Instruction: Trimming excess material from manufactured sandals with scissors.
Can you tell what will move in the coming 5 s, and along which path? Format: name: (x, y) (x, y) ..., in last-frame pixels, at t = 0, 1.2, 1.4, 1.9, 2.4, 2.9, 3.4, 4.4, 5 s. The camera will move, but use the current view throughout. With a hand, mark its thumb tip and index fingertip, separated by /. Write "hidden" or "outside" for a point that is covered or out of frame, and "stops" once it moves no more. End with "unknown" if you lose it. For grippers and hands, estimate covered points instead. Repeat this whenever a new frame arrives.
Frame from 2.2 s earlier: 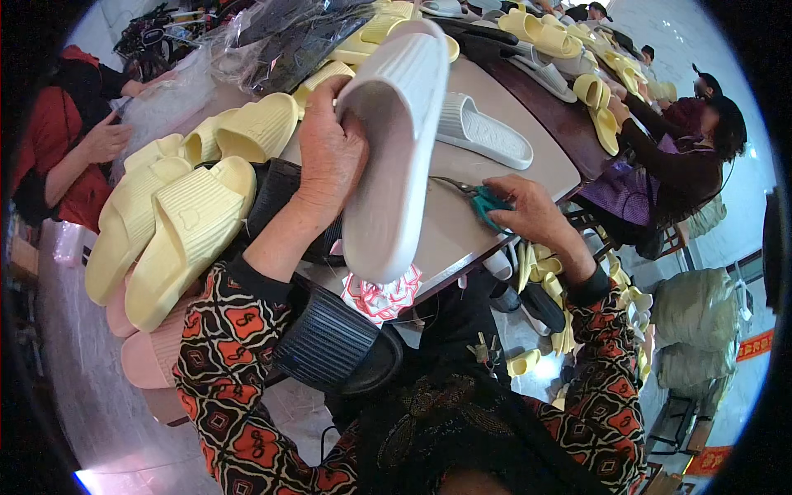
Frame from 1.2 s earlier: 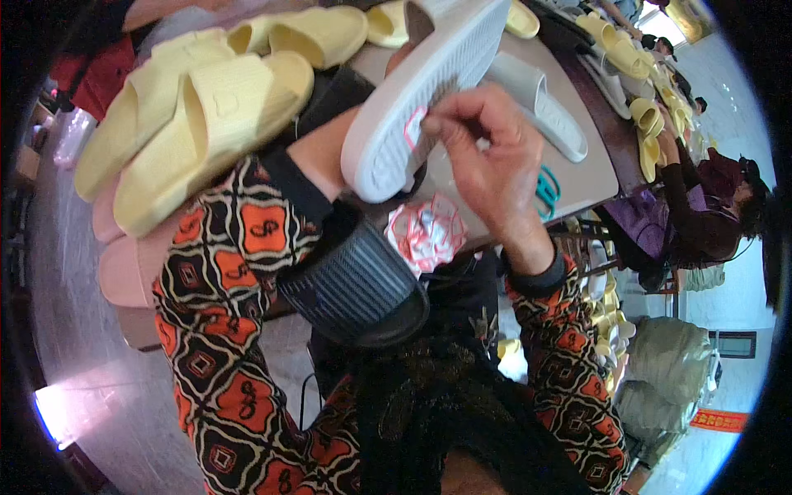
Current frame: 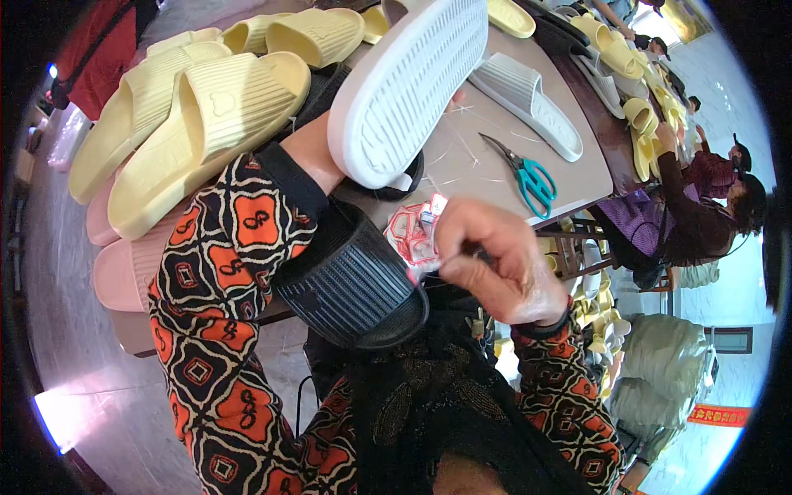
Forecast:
light grey slide sandal: (408, 87) (605, 181) (642, 162) (547, 105) (524, 82) (552, 62) (596, 3) hidden hidden
light grey slide sandal: (525, 104) (525, 104) (525, 104) (525, 104) (453, 61) (477, 45) (581, 67) (512, 129) (505, 128)
teal-handled scissors: (525, 174) (525, 174) (525, 174) (525, 174) (525, 174) (525, 174) (525, 174) (525, 174) (414, 280)
left hand: (428, 61)/(444, 56) (481, 165)/(502, 145) (444, 167)/(459, 157) (447, 137)/(453, 108) (446, 89)/(415, 52) (419, 77)/(406, 16) (478, 55)/(471, 69) (461, 115)/(452, 90) (462, 105)/(448, 83)
right hand: (446, 246)/(454, 244) (689, 195)/(693, 178) (691, 210)/(694, 206) (594, 138)/(591, 135) (557, 117)/(549, 118) (582, 86)/(564, 85) (603, 104)/(603, 101) (553, 141)/(565, 136) (401, 301)/(415, 291)

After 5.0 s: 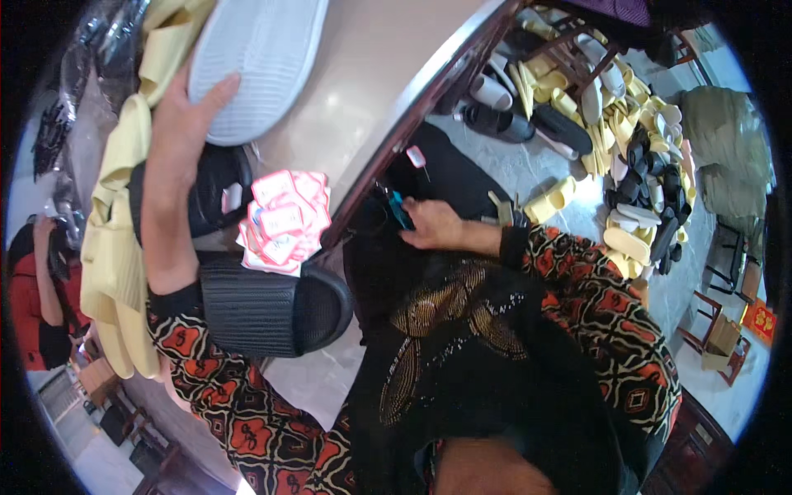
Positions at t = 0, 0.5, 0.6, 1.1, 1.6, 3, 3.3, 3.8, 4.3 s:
light grey slide sandal: (257, 62) (283, 28) (267, 28) outside (308, 31) outside outside outside outside
teal-handled scissors: (397, 207) (560, 85) (555, 44) outside hidden outside outside hidden hidden
black slide sandal: hidden hidden hidden hidden hidden (133, 263) (133, 263) (133, 263) (71, 140)
black slide sandal: hidden hidden hidden hidden hidden (81, 264) (81, 264) (81, 264) (90, 208)
red-bordered size sticker: hidden outside outside outside outside (307, 143) stops
left hand: (238, 71)/(230, 57) (224, 79)/(210, 64) (214, 79)/(200, 65) (212, 71)/(182, 56) (233, 81)/(213, 59) (210, 84)/(193, 32) (248, 80)/(228, 35) (269, 86)/(271, 58) (289, 88)/(295, 77)
right hand: (404, 230)/(416, 209) (554, 141)/(554, 131) (551, 78)/(559, 65) outside outside outside outside (166, 34)/(106, 45) (114, 85)/(104, 92)

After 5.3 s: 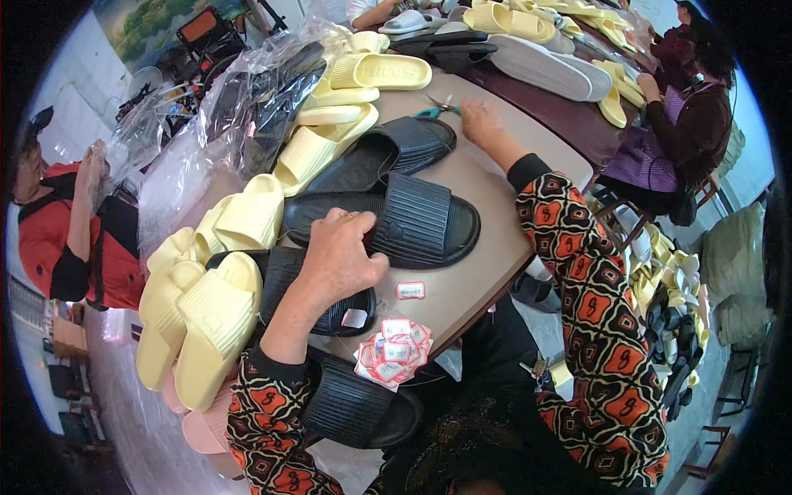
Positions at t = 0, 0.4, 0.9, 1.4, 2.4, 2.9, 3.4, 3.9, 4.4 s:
teal-handled scissors: (438, 109) (507, 101) (521, 111) (522, 113) (514, 204) (453, 194) (520, 198) (479, 209) (434, 188)
black slide sandal: (386, 223) (378, 224) (382, 229) (387, 247) (387, 240) (388, 238) (363, 153) (281, 159) (344, 164)
red-bordered size sticker: hidden hidden hidden hidden hidden hidden hidden (382, 200) (413, 230)
left hand: (369, 251)/(355, 244) (390, 245)/(379, 219) (396, 254)/(388, 225) (410, 255)/(391, 243) (401, 251)/(397, 241) (407, 249)/(399, 239) (301, 168)/(325, 150) (233, 178)/(264, 155) (290, 171)/(316, 150)
right hand: (464, 119)/(463, 110) (530, 111)/(530, 97) (523, 114)/(526, 90) (528, 128)/(523, 100) (528, 216)/(509, 191) (447, 177)/(450, 204) (533, 211)/(499, 185) (466, 236)/(471, 191) (420, 207)/(424, 159)

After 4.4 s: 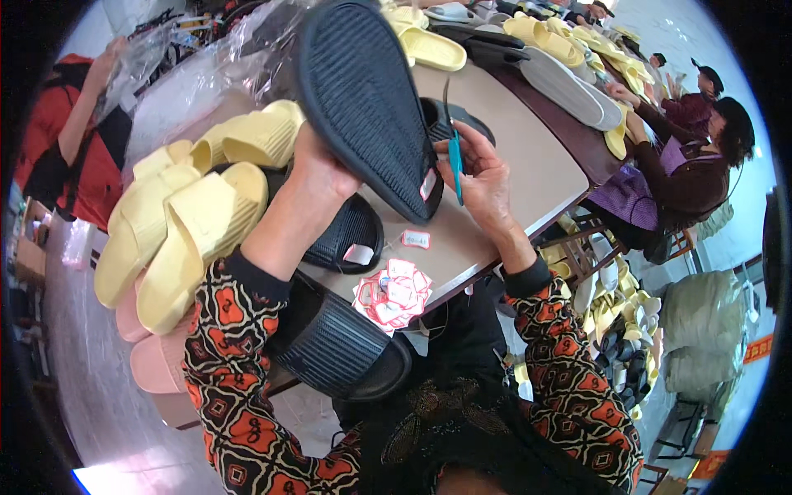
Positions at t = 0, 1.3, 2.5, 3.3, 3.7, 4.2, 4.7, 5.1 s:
teal-handled scissors: (454, 151) (459, 214) (566, 235) (600, 290) (599, 282) (596, 271) (561, 219) (561, 207)
black slide sandal: (369, 109) (358, 140) (481, 179) (571, 198) (519, 208) (509, 215) (490, 200) (493, 181)
black slide sandal: (441, 123) (441, 123) hidden (479, 81) (479, 29) (427, 107) (434, 156) (439, 133)
left hand: (319, 96)/(353, 84) (299, 106)/(324, 93) (421, 134)/(416, 125) (431, 44)/(454, 4) (408, 29)/outside (425, 96)/(430, 72) (448, 99)/(437, 121) (441, 126)/(408, 113)
right hand: (437, 166)/(452, 122) (434, 237)/(434, 195) (549, 236)/(558, 210) (589, 277)/(587, 263) (586, 283)/(589, 254) (578, 272)/(596, 246) (541, 226)/(554, 205) (550, 205)/(553, 191)

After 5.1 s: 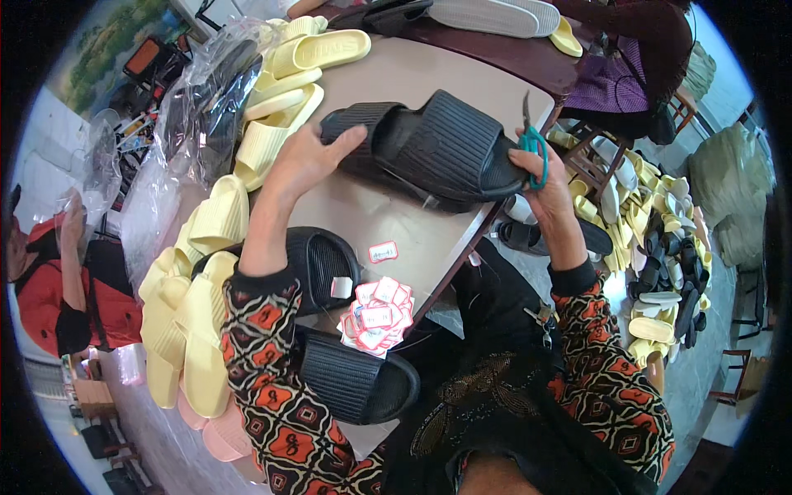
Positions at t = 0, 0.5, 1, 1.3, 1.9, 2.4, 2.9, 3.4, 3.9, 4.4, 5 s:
teal-handled scissors: (531, 146) (536, 173) (537, 169) (530, 154) (539, 139) (553, 145) (477, 90) (482, 98) (480, 83) (416, 298) (578, 158)
black slide sandal: (448, 151) (456, 149) (453, 154) (455, 127) (445, 133) outside outside outside outside outside (441, 132)
black slide sandal: (365, 136) (384, 117) (369, 126) (390, 94) (373, 153) (394, 122) (379, 105) (367, 115) (365, 115) (307, 115) (283, 137)
clear plastic scrap: (431, 202) (417, 167) (452, 327) (443, 326) stops
left hand: (364, 129)/(336, 127) (411, 158)/(405, 185) (448, 325)/(439, 325) (423, 403)/(412, 397) (380, 153)/(408, 97) (398, 132)/(341, 65) (398, 127)/(352, 65) (404, 133)/(359, 73) (408, 129)/(355, 70) (352, 99)/(293, 71) (394, 161)/(424, 125)
right hand: (516, 151)/(517, 131) (517, 168)/(527, 150) (518, 165)/(526, 147) (509, 146)/(523, 133) (533, 139)/(530, 126) (511, 147)/(545, 98) (440, 84)/(492, 45) (441, 88)/(488, 52) (444, 91)/(477, 43) (407, 321)/(393, 280) (579, 144)/(544, 128)

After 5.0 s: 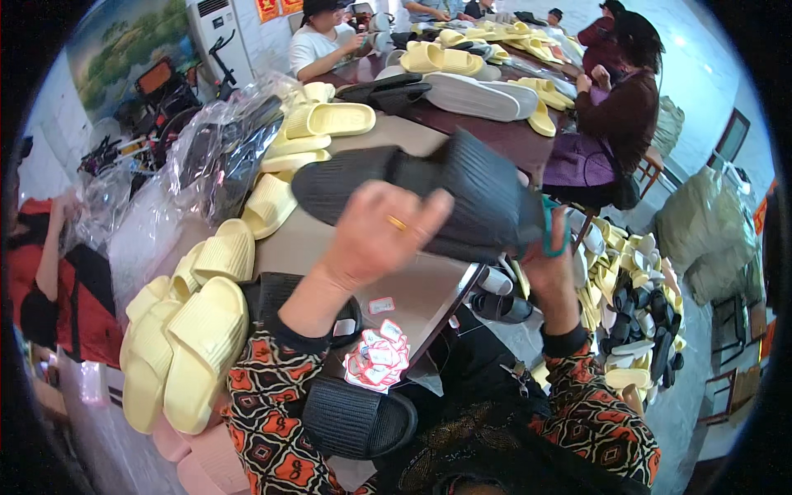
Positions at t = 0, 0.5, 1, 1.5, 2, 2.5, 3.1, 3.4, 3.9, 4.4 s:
teal-handled scissors: (549, 225) (549, 234) (490, 159) (305, 160) (489, 150) (503, 234) (444, 182) (412, 168) (409, 146) (537, 154)
black slide sandal: (464, 198) (477, 208) (470, 114) (465, 137) stops
black slide sandal: (353, 186) (378, 176) (441, 110) (417, 130) (417, 130) (417, 130) (417, 130) hidden hidden hidden
yellow slide sandal: (295, 161) (295, 161) (295, 161) (295, 161) (392, 152) (404, 212) (424, 246) (430, 249) (438, 253) (403, 187)
yellow slide sandal: (272, 202) (272, 202) (272, 202) (272, 202) (313, 212) (363, 214) stops
left hand: (408, 222)/(438, 196) (425, 220)/(453, 190) (400, 263)/(393, 247) (396, 251)/(393, 245) (395, 197)/(379, 207) (402, 213)/(382, 189) (419, 235)/(403, 206) (429, 233)/(411, 205) (434, 229)/(418, 201) (394, 191)/(396, 173)
right hand: (550, 213)/(523, 202) (540, 225)/(534, 214) (477, 157)/(491, 137) (317, 161)/(307, 144) (464, 147)/(476, 133) (482, 245)/(494, 216) (432, 147)/(435, 194) (395, 118)/(405, 194) (381, 127)/(398, 145) (511, 152)/(511, 133)

